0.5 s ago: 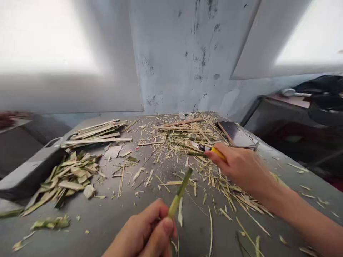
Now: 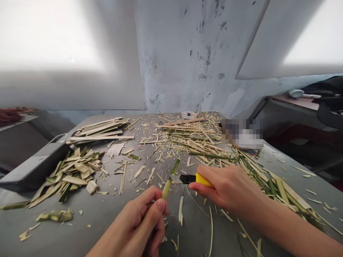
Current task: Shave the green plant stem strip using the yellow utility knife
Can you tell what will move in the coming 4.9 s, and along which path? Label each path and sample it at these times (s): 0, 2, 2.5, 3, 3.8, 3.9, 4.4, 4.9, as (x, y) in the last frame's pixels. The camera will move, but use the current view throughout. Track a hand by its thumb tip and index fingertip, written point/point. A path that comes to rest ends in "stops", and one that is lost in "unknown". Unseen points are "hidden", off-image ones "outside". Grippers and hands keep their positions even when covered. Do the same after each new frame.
green plant stem strip: hidden (172, 181) (171, 189) (176, 190) (170, 176) (164, 173) (161, 170) (161, 176)
yellow utility knife: (204, 181) (202, 188) (210, 174) (227, 149) (223, 145) (207, 173) (186, 185) (190, 181)
right hand: (192, 187)/(206, 186) (189, 201)/(206, 197) (200, 177)/(215, 183) (214, 150)/(229, 160) (211, 147)/(225, 156) (196, 179)/(213, 182) (171, 192)/(189, 190) (179, 185)/(198, 188)

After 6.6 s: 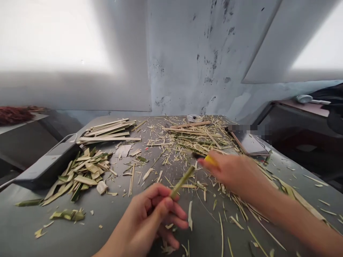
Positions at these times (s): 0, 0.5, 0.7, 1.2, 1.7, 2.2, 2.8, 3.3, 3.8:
green plant stem strip: (181, 183) (176, 177) (175, 171) (179, 181) (189, 190) (186, 186) (188, 189) (170, 182) (157, 173)
yellow utility knife: (211, 161) (202, 186) (201, 176) (222, 169) (254, 137) (219, 167) (219, 171) (212, 189) (202, 180)
left hand: (180, 198)/(180, 207) (174, 188)/(175, 192) (179, 188)/(177, 193) (179, 194)/(184, 193) (186, 214)/(191, 222) (187, 205)/(188, 209) (190, 204)/(191, 211) (170, 183)/(177, 178) (168, 178)/(168, 188)
right hand: (203, 161)/(220, 167) (190, 192)/(205, 192) (194, 173)/(209, 174) (210, 175)/(225, 176) (236, 133)/(251, 143) (195, 168)/(196, 171) (198, 171)/(197, 171) (191, 189)/(200, 203) (197, 191)/(189, 170)

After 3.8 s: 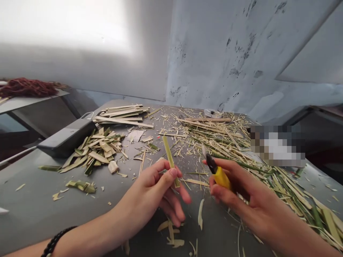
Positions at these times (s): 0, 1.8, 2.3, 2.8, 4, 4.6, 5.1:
green plant stem strip: (171, 161) (194, 174) (194, 170) (196, 174) (221, 205) (201, 167) (169, 206)
yellow utility knife: (221, 178) (223, 183) (223, 189) (257, 160) (292, 141) (228, 184) (205, 203)
left hand: (183, 168)/(181, 179) (199, 194)/(190, 215) (195, 189)/(185, 209) (195, 194)/(192, 213) (221, 235)/(212, 249) (205, 195)/(195, 203) outside
right hand: (213, 188)/(205, 165) (213, 183)/(229, 185) (207, 197)/(223, 197) (243, 159)/(255, 170) (265, 137)/(279, 152) (214, 194)/(228, 183) (197, 207)/(217, 191)

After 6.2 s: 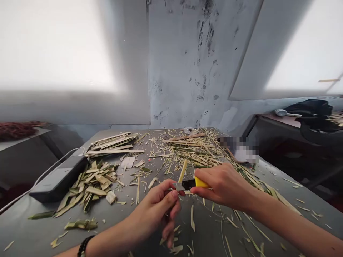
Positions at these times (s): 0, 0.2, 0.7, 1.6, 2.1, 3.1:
green plant stem strip: (182, 176) (175, 174) (176, 182) (178, 183) (197, 212) (182, 180)
yellow utility knife: (200, 183) (198, 176) (212, 151) (203, 184) (207, 184) (207, 184)
left hand: (181, 191)/(178, 202) (176, 184)/(175, 193) (183, 196)/(183, 206) (179, 194)/(179, 206) (177, 204)/(188, 209) (174, 187)/(176, 186)
right hand: (192, 193)/(205, 186) (186, 184)/(198, 178) (202, 154)/(215, 157) (200, 179)/(194, 173) (207, 171)/(198, 167) (196, 185)/(196, 184)

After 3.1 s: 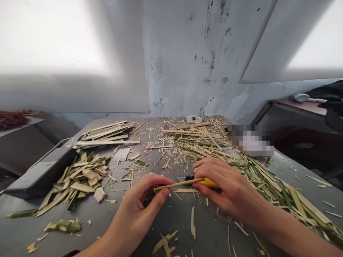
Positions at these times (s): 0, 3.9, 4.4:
green plant stem strip: (179, 184) (188, 212) (188, 212)
smartphone in a light case: (250, 141) (241, 136) (238, 137)
left hand: (169, 188)/(172, 185) (69, 184)/(72, 174) (86, 179)/(101, 178)
right hand: (197, 186)/(197, 184) (234, 139)/(238, 126) (236, 142)/(239, 134)

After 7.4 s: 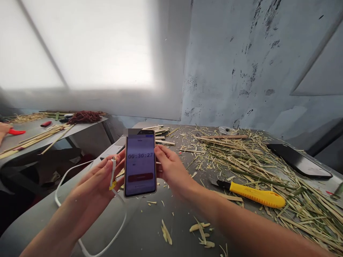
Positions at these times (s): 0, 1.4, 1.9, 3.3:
smartphone in a light case: (140, 163) (157, 142) (161, 136) (150, 147)
white charging cable: (88, 253) (84, 215) (93, 216) (48, 196)
left hand: (116, 160)/(121, 158) (151, 168)/(151, 171) (159, 162)/(154, 160) (144, 172)/(139, 170)
right hand: (153, 146)/(148, 150) (172, 133)/(166, 137) (177, 128)/(170, 133) (167, 141)/(162, 144)

